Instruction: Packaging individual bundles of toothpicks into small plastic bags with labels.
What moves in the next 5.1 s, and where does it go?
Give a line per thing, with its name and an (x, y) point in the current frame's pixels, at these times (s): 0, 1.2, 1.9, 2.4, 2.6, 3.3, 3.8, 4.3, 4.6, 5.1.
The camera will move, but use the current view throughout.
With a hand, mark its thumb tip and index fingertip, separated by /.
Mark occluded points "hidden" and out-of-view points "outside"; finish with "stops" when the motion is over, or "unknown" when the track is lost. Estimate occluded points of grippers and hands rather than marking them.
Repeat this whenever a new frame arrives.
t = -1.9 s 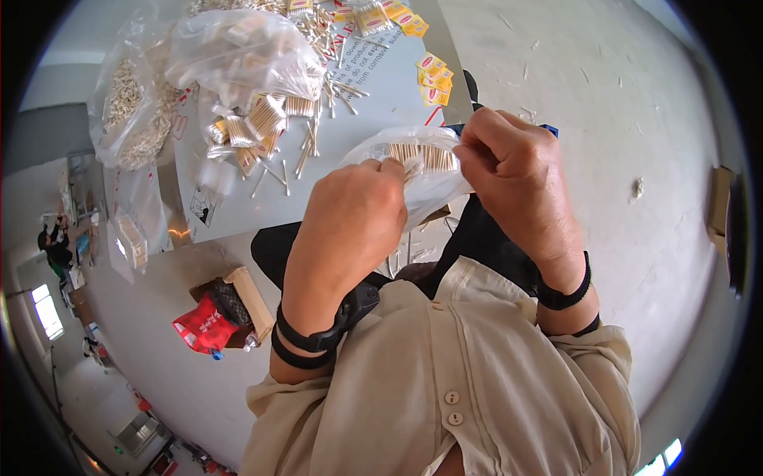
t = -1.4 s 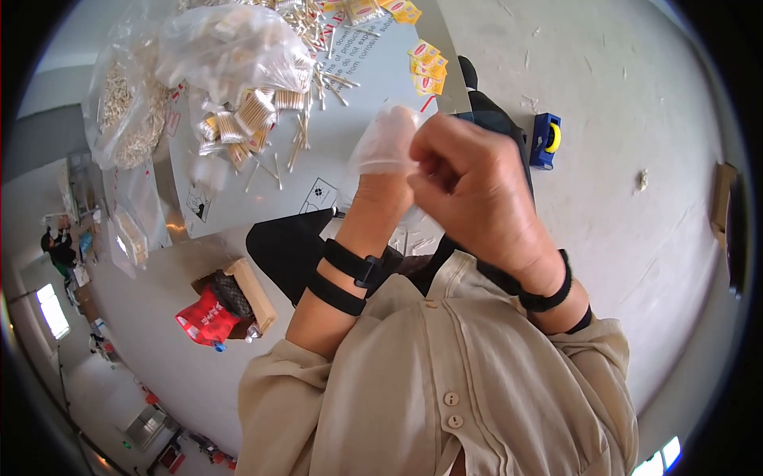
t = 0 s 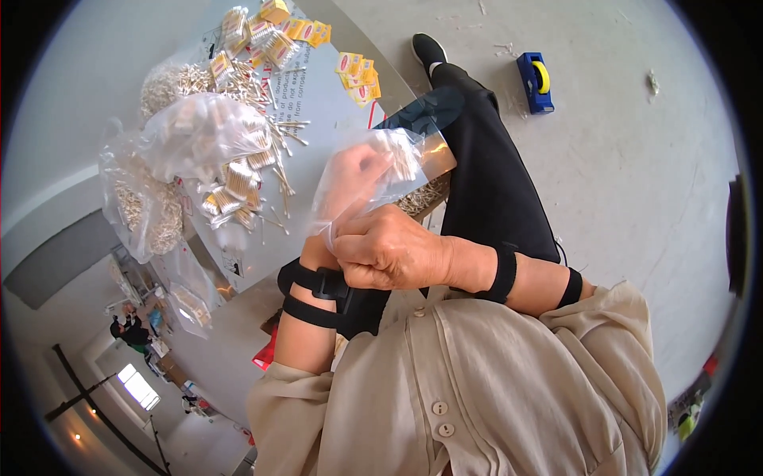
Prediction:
clear zip bag: (370, 176) (337, 197) (352, 181) (356, 190) (354, 190) (364, 172) (337, 175) (348, 180) (348, 166) (392, 173)
small labeled swab packet 2: (242, 180) (221, 207) (327, 181) (378, 182) hidden hidden hidden hidden hidden hidden
left hand: (389, 157)/(376, 169) (226, 212)/(237, 198) (329, 208)/(331, 188) (377, 175)/(375, 165) (374, 168)/(372, 159) (341, 164)/(346, 147) (279, 206)/(261, 213) (273, 214)/(264, 213) (258, 212)/(250, 208) (259, 166)/(237, 161)
right hand: (352, 262)/(364, 258) (377, 221)/(384, 232) (373, 242)/(380, 247) (379, 248)/(388, 250) (387, 250)/(395, 253) (400, 179)/(369, 132) (401, 181)/(369, 132) (388, 179)/(369, 148) (386, 168)/(369, 151) (422, 163)/(412, 138)

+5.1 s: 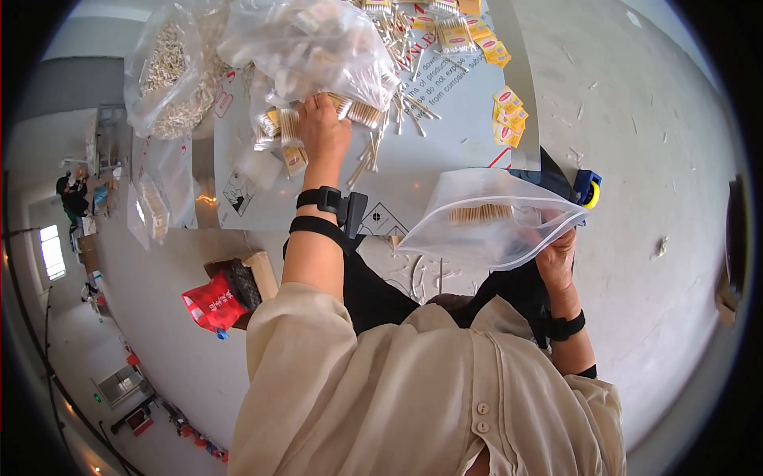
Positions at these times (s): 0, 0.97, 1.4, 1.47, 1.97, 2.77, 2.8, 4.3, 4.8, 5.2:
clear zip bag: (491, 218) (489, 226) (509, 232) (503, 230) (487, 211) (500, 221) (502, 220) (524, 226) (503, 220) (510, 226)
small labeled swab packet 3: (330, 105) (353, 143) (487, 219) (493, 220) hidden hidden hidden hidden hidden hidden
small labeled swab packet 4: hidden hidden hidden hidden hidden (321, 98) (320, 98) (509, 215) hidden hidden
small labeled swab packet 5: (333, 145) (333, 145) (333, 145) (333, 145) (333, 145) (333, 145) (333, 145) (333, 145) (328, 134) (476, 192)
left hand: (343, 117)/(324, 96) (324, 149)/(310, 91) (472, 238)/(476, 214) (477, 231)/(478, 215) (498, 231)/(508, 217) (337, 107)/(325, 100) (331, 104)/(320, 98) (489, 199)/(485, 197) (338, 145)/(325, 132) (441, 210)/(446, 165)
right hand: (523, 227)/(528, 204) (544, 246)/(564, 210) (522, 258)/(532, 259) (515, 261)/(526, 265) (484, 279)/(494, 279) (528, 256)/(541, 256) (527, 257)/(540, 257) (543, 252)/(541, 228) (555, 250)/(553, 244) (549, 252)/(548, 246)

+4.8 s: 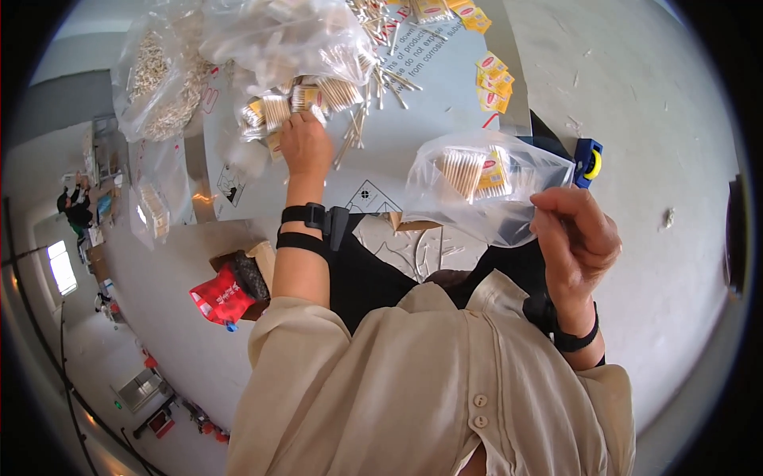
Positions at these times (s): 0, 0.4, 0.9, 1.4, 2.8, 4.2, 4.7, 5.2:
clear zip bag: (486, 184) (494, 191) (495, 189) (503, 185) (502, 184) (478, 182) (499, 175) (505, 186)
small labeled swab packet 5: (312, 117) (445, 153) hidden hidden hidden hidden hidden hidden
small labeled swab packet 6: (341, 93) (341, 93) (341, 93) (341, 93) (462, 186) hidden hidden hidden
left hand: (324, 127)/(310, 116) (407, 175)/(408, 127) (513, 186)/(507, 187) (349, 100)/(345, 104) (451, 172)/(448, 171) (453, 174)/(447, 170) (477, 190)/(484, 152) (479, 192)/(482, 162)
right hand: (547, 216)/(543, 208) (541, 218)/(538, 211) (530, 228)/(538, 229) (550, 220)/(557, 220) (560, 210)/(566, 163) (515, 193)/(536, 178) (463, 216)/(486, 197) (455, 209)/(477, 201)

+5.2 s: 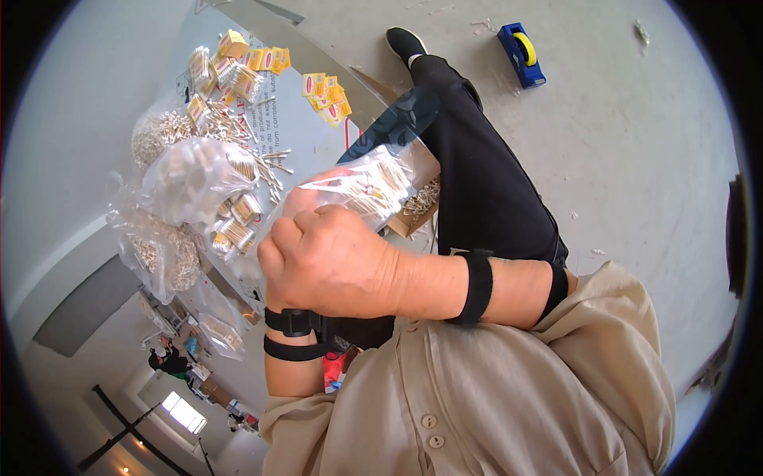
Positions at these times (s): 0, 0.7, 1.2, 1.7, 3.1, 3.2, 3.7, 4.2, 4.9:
clear zip bag: (364, 190) (340, 212) (345, 210) (342, 211) (326, 175) (330, 179) (331, 180) (331, 172) (321, 178)
left hand: (348, 214)/(345, 181) (340, 196)/(346, 182) (337, 205)/(341, 174) (305, 273)/(291, 227) (298, 178)/(298, 169) (283, 173)/(286, 166) (316, 205)/(284, 192) (371, 211)/(328, 174) (276, 137)/(242, 120)
right hand: (297, 265)/(300, 252) (382, 197)/(355, 165) (390, 193)/(354, 158) (401, 221)/(356, 151) (337, 156)/(324, 149) (330, 142)/(332, 139) (358, 161)/(370, 107) (384, 219)/(336, 160) (365, 217)/(344, 140)

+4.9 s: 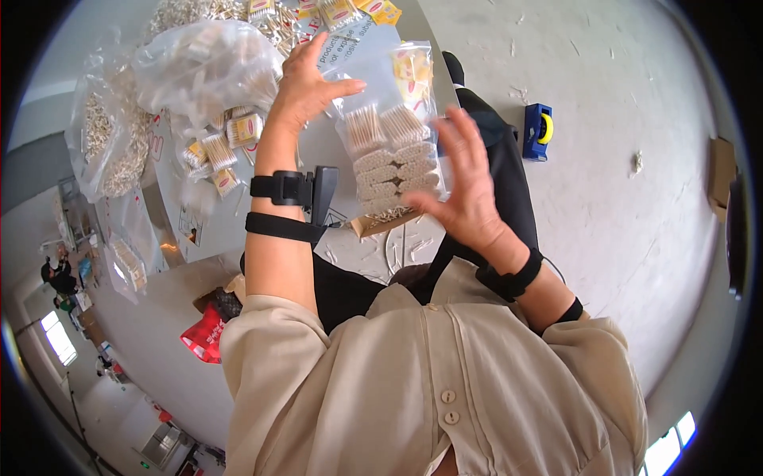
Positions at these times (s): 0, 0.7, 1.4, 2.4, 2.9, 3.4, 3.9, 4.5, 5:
clear zip bag: (387, 137) (367, 123) (377, 130) (391, 156) (395, 154) (402, 157) (400, 161) (380, 155) (407, 148)
small labeled swab packet 7: (244, 130) (244, 130) (244, 130) (244, 130) (244, 130) (244, 130) (244, 130) (245, 119) (409, 137)
left hand: (347, 75)/(327, 38) (303, 140)/(308, 130) (348, 128)/(339, 112) (410, 143)/(390, 136) (400, 144)/(383, 124) (412, 152)/(408, 132) (379, 155)/(396, 142) (242, 130)/(243, 120) (393, 155)/(401, 139)
right hand: (406, 196)/(437, 118) (416, 137)/(417, 127) (414, 145)/(396, 92) (433, 119)/(441, 118) (427, 110)/(437, 107) (425, 104)/(442, 104) (446, 109)/(451, 110) (446, 106)/(460, 115) (445, 113)/(447, 108)

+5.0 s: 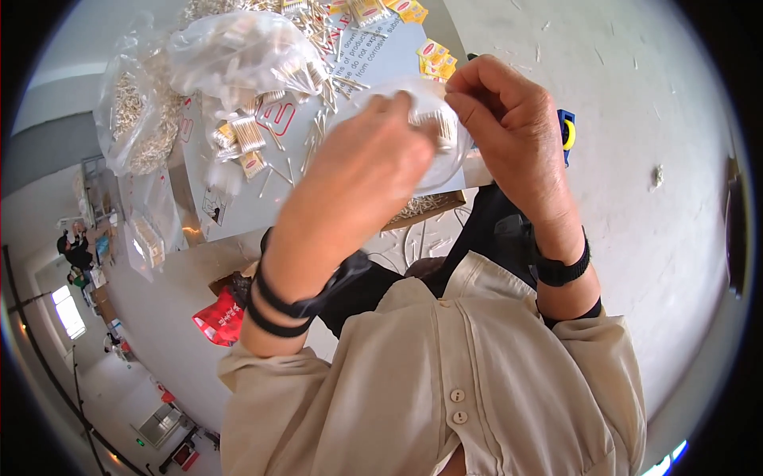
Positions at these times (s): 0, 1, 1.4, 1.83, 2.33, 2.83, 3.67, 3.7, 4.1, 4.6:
clear zip bag: (423, 131) (425, 115) (429, 119) (445, 117) (439, 109) (412, 115) (409, 125) (408, 124) (398, 121) (392, 121)
small labeled swab packet 8: hidden (276, 94) (272, 127) (430, 115) hidden hidden hidden hidden hidden hidden
left hand: (411, 138)/(419, 125) (300, 96)/(293, 84) (266, 150)/(266, 136) (417, 106)/(429, 90) (374, 112)/(360, 67) (318, 106)/(326, 74) (390, 133)/(383, 138) (392, 132)/(384, 138) (258, 111)/(259, 108) (248, 139)/(243, 145)
right hand: (459, 100)/(462, 96) (482, 79)/(480, 74) (477, 77)/(475, 74) (477, 83)/(474, 76) (487, 75)/(483, 68) (481, 91)/(480, 82) (459, 98)/(460, 92) (458, 99)/(458, 93) (479, 90)/(481, 89) (475, 86)/(479, 85)

